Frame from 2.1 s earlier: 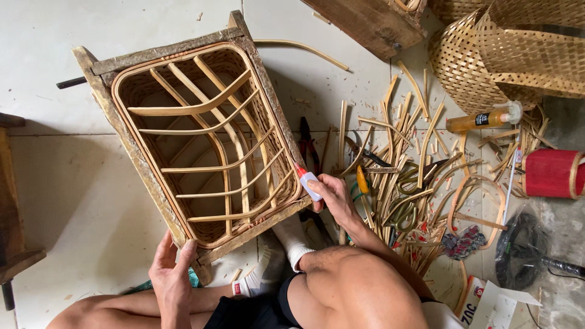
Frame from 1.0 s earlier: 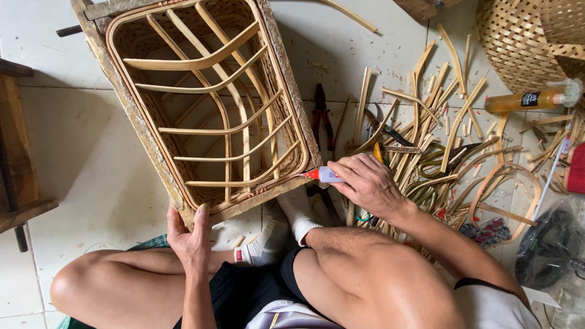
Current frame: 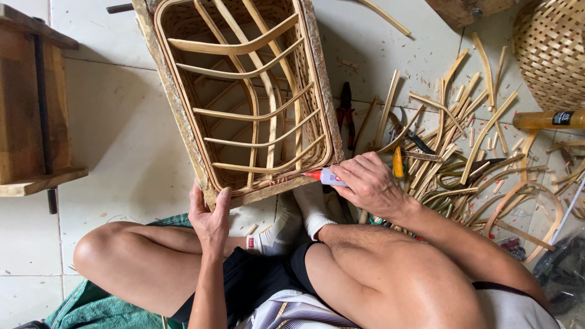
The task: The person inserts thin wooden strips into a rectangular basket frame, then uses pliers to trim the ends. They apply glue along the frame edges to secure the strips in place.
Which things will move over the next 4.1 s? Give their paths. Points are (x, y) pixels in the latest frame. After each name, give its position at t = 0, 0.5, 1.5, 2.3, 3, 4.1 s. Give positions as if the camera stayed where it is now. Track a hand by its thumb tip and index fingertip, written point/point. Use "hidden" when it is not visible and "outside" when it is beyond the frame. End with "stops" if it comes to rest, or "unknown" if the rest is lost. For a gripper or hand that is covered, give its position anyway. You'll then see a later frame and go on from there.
rectangular woven basket in wooden mold frame: (241, 87) (245, 82) (257, 79) (256, 72) (261, 74) (261, 81)
small white glue bottle with red nozzle: (330, 176) (315, 178) (284, 182) (285, 182) (217, 141) (197, 89)
left hand: (226, 191)/(205, 173) (228, 189)/(204, 171) (239, 191)/(210, 169) (236, 191)/(210, 169) (227, 183)/(210, 165) (227, 186)/(211, 167)
right hand: (335, 186)/(333, 167) (321, 187)/(317, 168) (290, 190)/(285, 171) (287, 186)/(286, 170) (224, 129)/(206, 127) (196, 70)/(186, 68)

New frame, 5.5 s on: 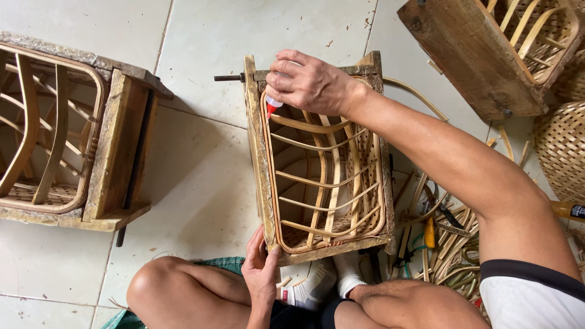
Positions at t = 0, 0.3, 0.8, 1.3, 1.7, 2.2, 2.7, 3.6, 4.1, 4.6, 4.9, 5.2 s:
rectangular woven basket in wooden mold frame: (320, 164) (320, 165) (316, 167) (315, 167) (313, 169) (307, 170) (302, 170) (294, 170) (299, 168) (300, 165) stops
small white glue bottle with red nozzle: (273, 101) (273, 84) (314, 86) (316, 90) (336, 89) (349, 91) (372, 92) (374, 149) (376, 169) (380, 195) (383, 222) (381, 222)
left hand: (278, 249)/(264, 227) (278, 250)/(264, 229) (274, 251)/(260, 230) (272, 251)/(259, 231) (271, 252)/(258, 231) (266, 254)/(252, 234) (261, 254)/(250, 236) (259, 255)/(248, 240) (263, 253)/(252, 238) stops
right hand: (277, 85)/(270, 84) (279, 69)/(272, 67) (321, 91)/(322, 78) (325, 93)/(327, 81) (342, 91)/(346, 83) (358, 95)/(359, 82) (376, 101)/(381, 89) (381, 152)/(371, 156) (382, 169)/(374, 176) (385, 194)/(378, 201) (389, 223)/(382, 227) (387, 223)/(380, 228)

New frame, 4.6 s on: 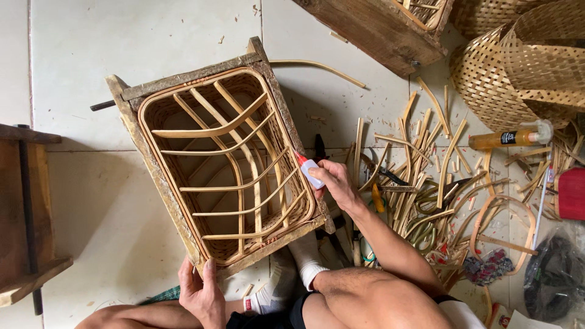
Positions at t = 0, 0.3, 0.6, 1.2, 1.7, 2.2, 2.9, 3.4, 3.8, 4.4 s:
rectangular woven basket in wooden mold frame: (226, 164) (223, 162) (222, 161) (219, 156) (217, 155) (215, 155) (221, 152) (223, 151) (225, 150) (232, 146)
small white glue bottle with red nozzle: (311, 172) (320, 197) (319, 198) (331, 227) (339, 214) (337, 212) (327, 225) (314, 228) (303, 228) (284, 233)
left hand: (209, 262)/(193, 251) (208, 262)/(193, 251) (207, 261)/(192, 250) (204, 261)/(189, 251) (223, 264)/(192, 252) (223, 265)/(191, 253) (231, 263)/(196, 247) (233, 261)/(197, 245) (234, 258)/(199, 242) (237, 256)/(198, 239)
right hand: (313, 169)/(313, 178) (324, 197)/(322, 202) (323, 197)/(321, 203) (333, 229)/(330, 231) (348, 221)/(342, 203) (348, 218)/(340, 203) (334, 231)/(328, 214) (322, 233)/(316, 217) (313, 233)/(305, 218) (296, 239)/(285, 222)

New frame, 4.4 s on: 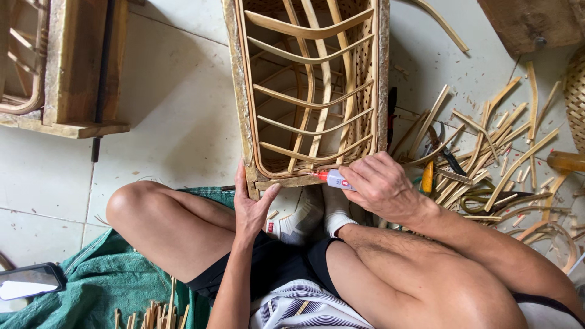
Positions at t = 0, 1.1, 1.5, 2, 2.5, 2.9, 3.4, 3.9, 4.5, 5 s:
small white glue bottle with red nozzle: (336, 179) (376, 176) (370, 179) (392, 179) (316, 142) (269, 124) (269, 93) (263, 83) (260, 39) outside
left hand: (277, 186)/(244, 158) (269, 185)/(244, 161) (267, 187)/(242, 161) (268, 187)/(243, 161) (257, 174)/(243, 154) (256, 168)/(247, 150) (257, 168)/(249, 150) (258, 169)/(250, 152) (260, 172)/(252, 154) (260, 174)/(252, 158)
right hand: (346, 189)/(343, 168) (379, 186)/(380, 164) (377, 188)/(377, 169) (397, 186)/(401, 168) (325, 145)/(317, 125) (279, 115)/(264, 106) (276, 82)/(263, 73) (265, 67)/(257, 61) (267, 25)/(258, 17) outside

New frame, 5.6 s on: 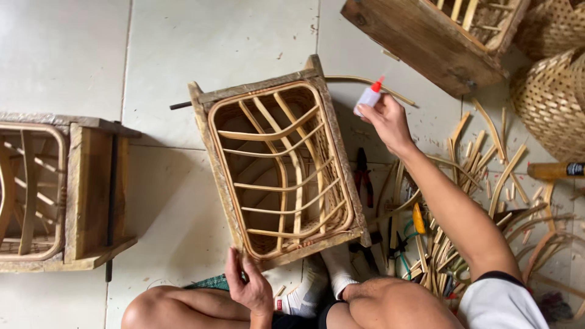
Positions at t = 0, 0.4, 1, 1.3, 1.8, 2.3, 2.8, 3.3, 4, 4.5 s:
rectangular woven basket in wooden mold frame: (281, 167) (256, 132) (247, 129) (241, 144) (243, 155) (245, 156) (246, 159) (239, 159) stops
small white glue bottle with red nozzle: (368, 98) (389, 136) (377, 137) (390, 142) (343, 180) (295, 209) (295, 210) (332, 174) (323, 181) (336, 166)
left hand: (246, 257)/(230, 249) (129, 182)/(136, 179) (240, 217)/(208, 210) (237, 239)/(201, 231) (224, 265)/(205, 261) (267, 259)/(252, 250) (267, 260)/(252, 254) (271, 262)/(257, 250) stops
right hand: (362, 104)/(363, 95) (382, 145)/(384, 135) (370, 143)/(373, 135) (382, 148)/(386, 139) (345, 188)/(346, 170) (305, 210)/(291, 201) (313, 209)/(297, 201) (339, 177)/(330, 165) (332, 179)/(322, 172) (342, 166)/(337, 155)

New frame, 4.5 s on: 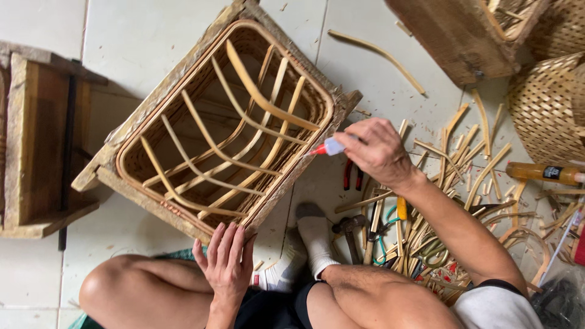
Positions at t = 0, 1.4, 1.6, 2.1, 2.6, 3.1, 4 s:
rectangular woven basket in wooden mold frame: (226, 128) (223, 162) (227, 161) (234, 159) (236, 159) (244, 153) (245, 154)
small white glue bottle with red nozzle: (333, 146) (324, 123) (326, 117) (329, 105) (323, 98) (275, 51) (248, 57)
left hand: (249, 237)/(240, 225) (249, 265)/(237, 252) (254, 264)/(240, 250) (260, 261)/(245, 246) (262, 258)/(249, 244) (218, 247)/(179, 243) (221, 243)/(189, 234)
right hand: (338, 147)/(336, 135) (322, 132)/(329, 127) (324, 125)/(332, 120) (328, 114)/(338, 108) (322, 109)/(334, 103) (283, 56)/(276, 34) (256, 50)/(248, 37)

